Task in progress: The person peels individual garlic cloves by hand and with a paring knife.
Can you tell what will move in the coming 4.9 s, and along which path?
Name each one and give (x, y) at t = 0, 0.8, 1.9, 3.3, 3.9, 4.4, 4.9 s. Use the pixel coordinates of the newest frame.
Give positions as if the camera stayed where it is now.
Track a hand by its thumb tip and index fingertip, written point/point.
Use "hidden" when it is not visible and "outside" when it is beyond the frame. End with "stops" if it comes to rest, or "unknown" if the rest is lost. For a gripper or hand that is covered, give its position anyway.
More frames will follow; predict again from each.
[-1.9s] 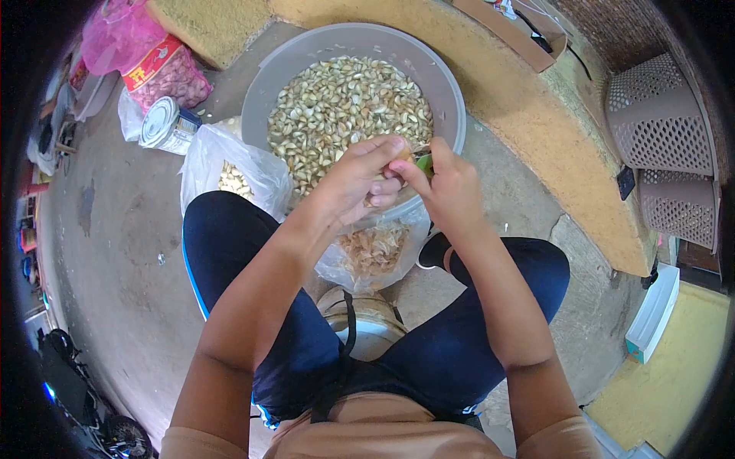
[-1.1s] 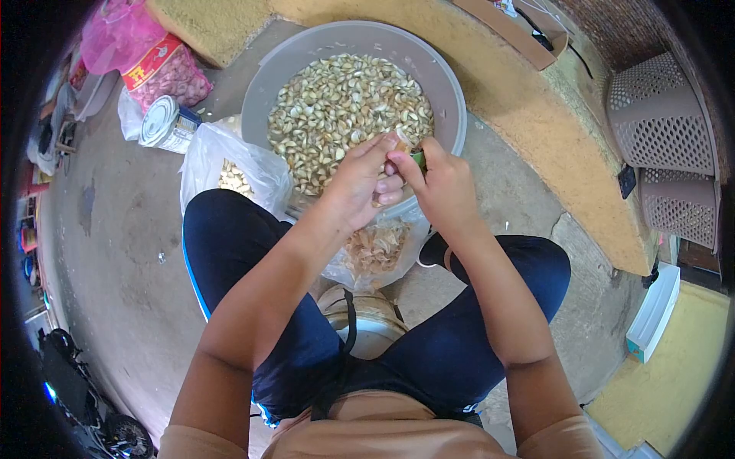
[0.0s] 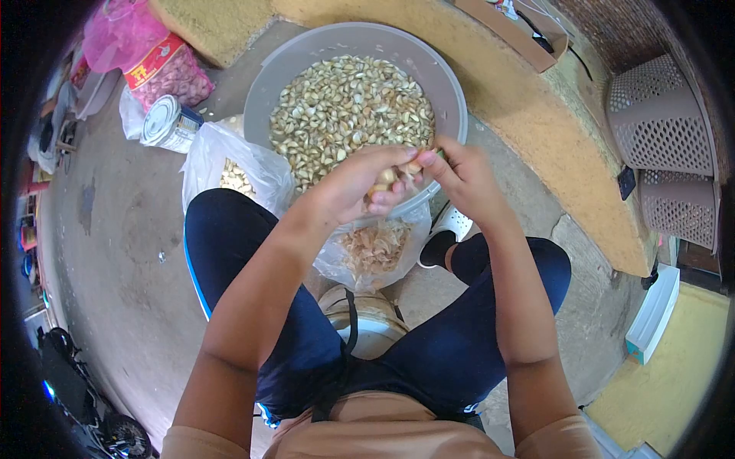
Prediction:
green-handled paring knife: (441, 156) (454, 174) (458, 197) (452, 204) (456, 209) (455, 216) (433, 204)
garlic clove: (415, 164) (408, 144) (422, 172) (413, 168) (417, 176) (421, 182) (393, 175)
left hand: (412, 147)/(412, 173) (396, 126)/(421, 151) (412, 156)/(418, 161) (408, 162)/(415, 166) (412, 165)/(406, 166) (422, 188)/(420, 190) (385, 169)/(388, 172)
right hand: (416, 159)/(430, 165) (436, 165)/(432, 163) (436, 172)/(437, 169) (432, 170)/(427, 166) (426, 182)/(428, 183) (435, 184)/(435, 185) (423, 214)/(429, 205)

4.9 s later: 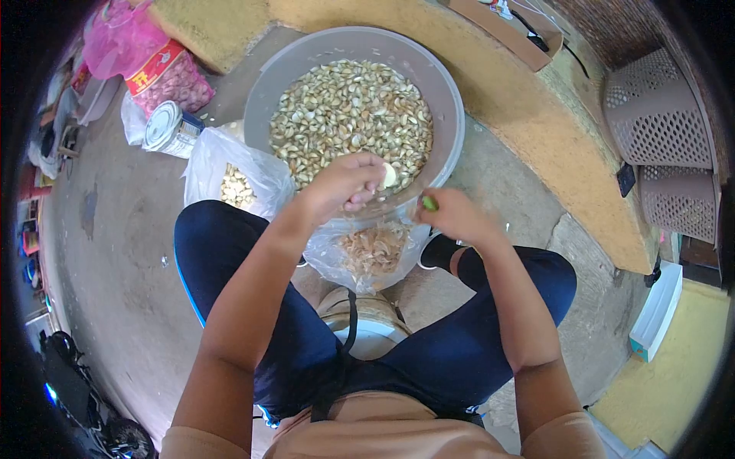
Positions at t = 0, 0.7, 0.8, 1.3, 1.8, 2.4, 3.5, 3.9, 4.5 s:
green-handled paring knife: (430, 204) (400, 227) (409, 214) (420, 195) (419, 192) (409, 193) (458, 176) (485, 200) (493, 208)
garlic clove: hidden hidden hidden hidden hidden (373, 206) (386, 154) (394, 157) (401, 161)
left hand: (380, 170)/(384, 173) (220, 165)/(219, 165) (213, 167)/(213, 167) (307, 183)/(301, 177) (386, 218)/(393, 226) (382, 165)/(392, 188) (390, 161)/(388, 150) (389, 160)/(396, 155) (401, 163)/(407, 155)
right hand: (420, 213)/(425, 205) (408, 232)/(410, 227) (410, 222)/(413, 216) (414, 204)/(421, 194) (411, 202)/(414, 191) (391, 206)/(387, 185) (404, 186)/(433, 168) (433, 221)/(470, 188) (446, 225)/(475, 187)

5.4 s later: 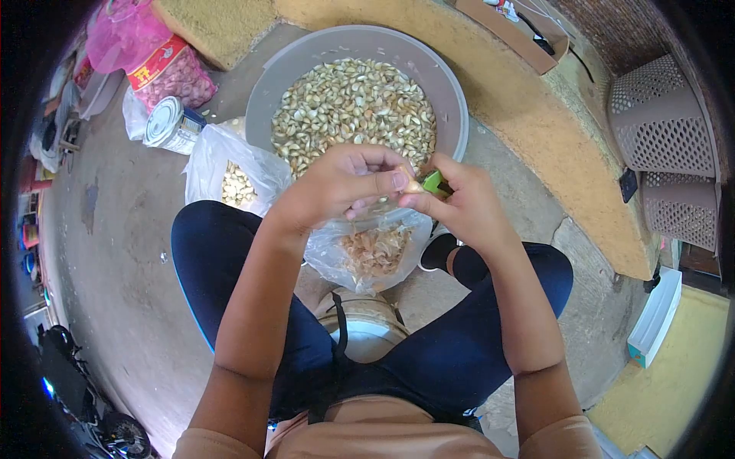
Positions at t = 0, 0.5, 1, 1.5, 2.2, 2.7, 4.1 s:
garlic clove: (410, 184) (412, 187) (413, 177) (420, 167) (420, 175) (424, 169) (415, 163)
left hand: (405, 180)/(408, 177) (409, 170)/(415, 187) (404, 164)/(417, 178) (405, 156)/(422, 167) (401, 150)/(414, 179) (424, 176)/(414, 167) (401, 152)/(400, 155)
right hand: (401, 208)/(429, 184) (399, 209)/(435, 190) (394, 199)/(441, 190) (401, 191)/(442, 185) (414, 195)/(419, 160) (417, 185)/(441, 177) (412, 171)/(409, 162)

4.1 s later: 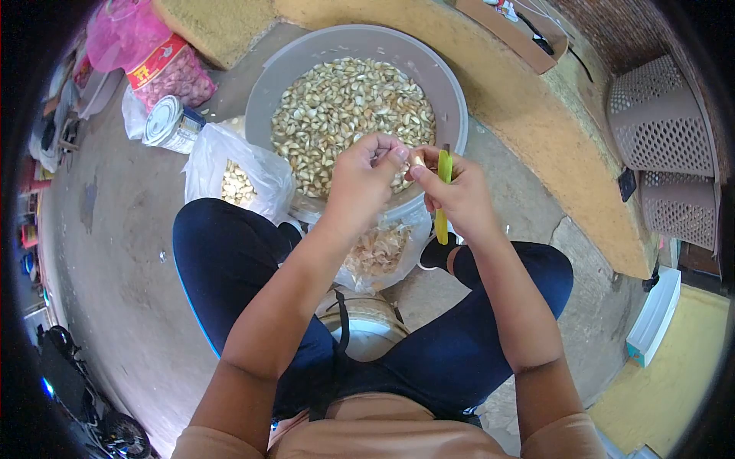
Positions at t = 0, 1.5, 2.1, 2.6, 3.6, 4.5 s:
green-handled paring knife: (443, 190) (444, 196) (442, 179) (438, 184) (438, 202) (456, 200)
garlic clove: (416, 162) (417, 162) (413, 170) (413, 172) (418, 162) (424, 180)
left hand: (402, 151)/(401, 153) (402, 159)/(399, 160) (408, 167)/(405, 169) (404, 170)/(401, 170) (401, 166)/(400, 169) (406, 190)/(407, 182)
right hand: (413, 170)/(410, 160) (419, 165)/(413, 165) (416, 181)/(422, 164) (416, 188)/(417, 165) (422, 167)/(410, 160) (424, 193)/(421, 176)

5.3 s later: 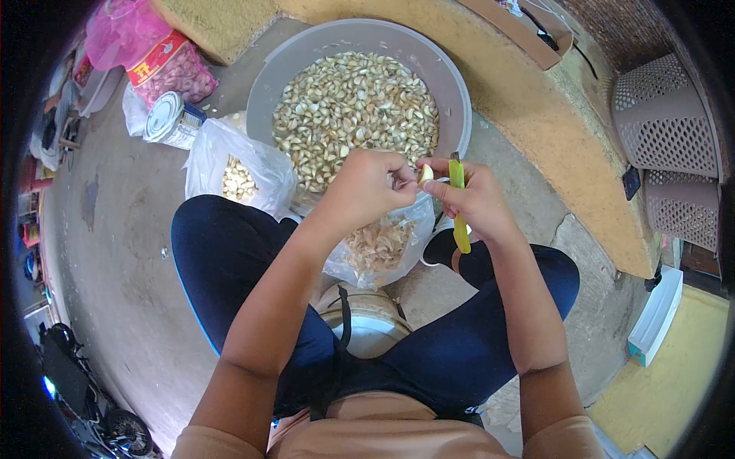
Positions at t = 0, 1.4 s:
garlic clove: (426, 174) (446, 168)
left hand: (409, 190)/(406, 184) (403, 237)/(399, 236)
right hand: (424, 186)/(421, 169) (453, 167)/(440, 163)

